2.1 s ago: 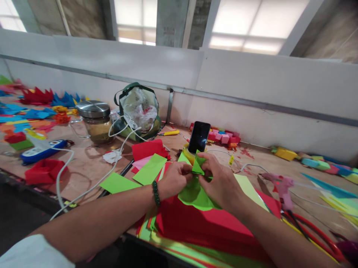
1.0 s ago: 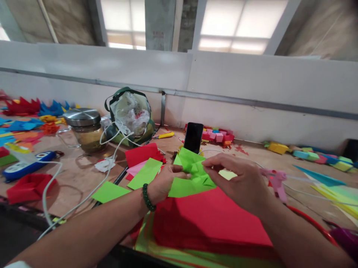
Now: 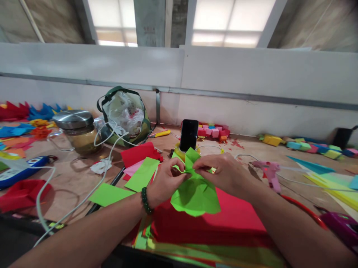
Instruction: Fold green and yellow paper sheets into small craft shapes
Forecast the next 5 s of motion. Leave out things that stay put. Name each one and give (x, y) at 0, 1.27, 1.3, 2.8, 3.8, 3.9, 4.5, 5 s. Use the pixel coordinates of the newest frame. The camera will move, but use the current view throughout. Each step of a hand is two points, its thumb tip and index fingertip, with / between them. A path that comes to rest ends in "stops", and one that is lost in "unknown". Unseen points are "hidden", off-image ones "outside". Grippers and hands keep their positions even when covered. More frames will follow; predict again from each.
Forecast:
creased green origami paper: (195, 189) (197, 200) (196, 197) (193, 191) (192, 188) (194, 186) (201, 209) (188, 173)
left hand: (192, 176)/(184, 171) (191, 177)/(190, 178) (191, 177)/(189, 178) (195, 174)/(188, 179) (189, 172)/(188, 181) (188, 172)/(190, 181) (195, 190)/(191, 201) (180, 162)/(181, 165)
right hand: (202, 169)/(194, 172) (204, 177)/(196, 174) (203, 178)/(196, 174) (198, 168)/(196, 170) (195, 169)/(194, 164) (195, 166)/(192, 148) (191, 176)/(190, 173) (199, 164)/(198, 161)

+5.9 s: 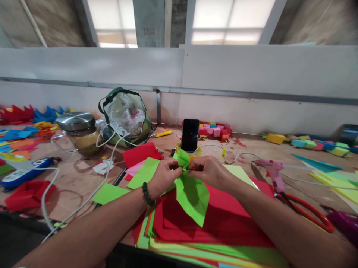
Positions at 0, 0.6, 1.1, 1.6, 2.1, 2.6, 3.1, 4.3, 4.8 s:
creased green origami paper: (191, 190) (188, 189) (189, 187) (191, 186) (193, 183) (192, 191) (192, 190) (187, 195) (193, 199)
left hand: (186, 171)/(187, 171) (186, 167)/(187, 165) (186, 169)/(190, 170) (182, 167)/(185, 169) (185, 165)/(185, 165) (186, 170)/(186, 173) (185, 168)/(190, 167) (186, 171)/(188, 173) (192, 178)/(193, 180)
right hand: (189, 172)/(191, 174) (192, 175)/(188, 167) (192, 170)/(188, 169) (195, 166)/(191, 168) (193, 169)/(190, 158) (193, 170)/(191, 170) (197, 168)/(195, 171) unknown

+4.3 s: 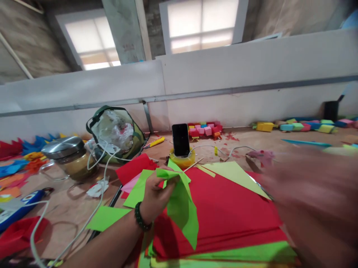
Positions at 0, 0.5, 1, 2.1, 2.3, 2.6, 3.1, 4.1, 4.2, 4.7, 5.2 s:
creased green origami paper: (181, 203) (189, 205) (191, 208) (192, 192) (188, 194) (188, 181) (182, 181) (184, 179) (184, 178) (177, 178) (178, 178)
left hand: (177, 179)/(179, 179) (185, 184)/(188, 185) (188, 186)/(188, 191) (185, 184)/(189, 176) (183, 177)/(187, 175) (182, 181)/(172, 153) (179, 183)/(169, 155) (179, 178)/(174, 167) (177, 176)/(174, 170) (174, 175)/(175, 166) (172, 172)/(172, 162)

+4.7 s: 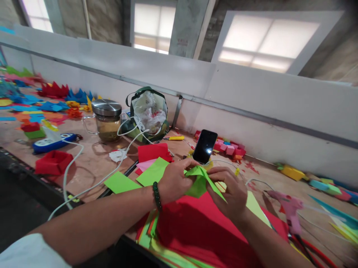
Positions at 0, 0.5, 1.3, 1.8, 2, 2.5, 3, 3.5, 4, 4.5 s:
creased green origami paper: (201, 181) (201, 181) (206, 183) (210, 180) (206, 181) (215, 180) (213, 181) (208, 184) stops
left hand: (197, 177)/(202, 169) (196, 173)/(199, 164) (198, 171)/(195, 172) (197, 175)/(195, 175) (197, 172)/(199, 167) (201, 176)/(197, 175) (204, 181)/(199, 170) (198, 177)/(202, 165) (195, 178)/(200, 165) (201, 181)/(206, 172)

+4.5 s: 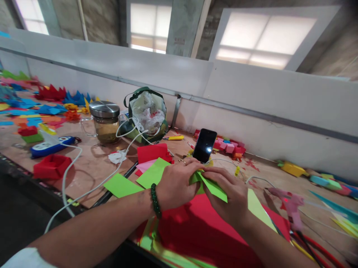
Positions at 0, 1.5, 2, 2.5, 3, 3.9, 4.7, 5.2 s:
creased green origami paper: (206, 183) (203, 185) (201, 192) (202, 194) (207, 189) (198, 200) (197, 201) (201, 201)
left hand: (201, 181)/(206, 172) (202, 184)/(207, 165) (202, 183)/(209, 172) (203, 182)/(207, 173) (198, 173)/(209, 172) (196, 183)/(200, 180) (192, 182)/(194, 184) (195, 182)/(194, 181)
right hand: (207, 184)/(203, 177) (212, 181)/(205, 178) (209, 178)/(204, 176) (208, 178)/(204, 175) (216, 182)/(213, 179) (202, 178)/(202, 182) (203, 184)/(198, 164) (203, 179)/(202, 161)

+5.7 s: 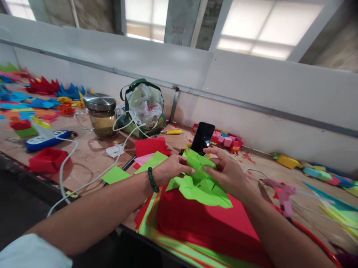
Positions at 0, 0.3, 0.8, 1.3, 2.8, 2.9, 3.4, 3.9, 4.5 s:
creased green origami paper: (202, 182) (202, 192) (204, 189) (197, 196) (202, 199) (201, 199) (201, 198) (211, 195) (210, 198)
left hand: (197, 174)/(196, 172) (198, 177)/(195, 174) (197, 174)/(196, 172) (193, 177)/(194, 166) (201, 173)/(202, 175) (200, 172)/(203, 173) (201, 173)/(201, 174) (206, 184)/(204, 166) (208, 186)/(201, 185)
right hand: (205, 168)/(203, 153) (202, 171)/(201, 156) (211, 162)/(211, 154) (209, 178)/(196, 173) (211, 170)/(208, 169) (210, 170)/(208, 172) (206, 176)/(204, 177) (207, 172)/(207, 178) (204, 173)/(212, 182)

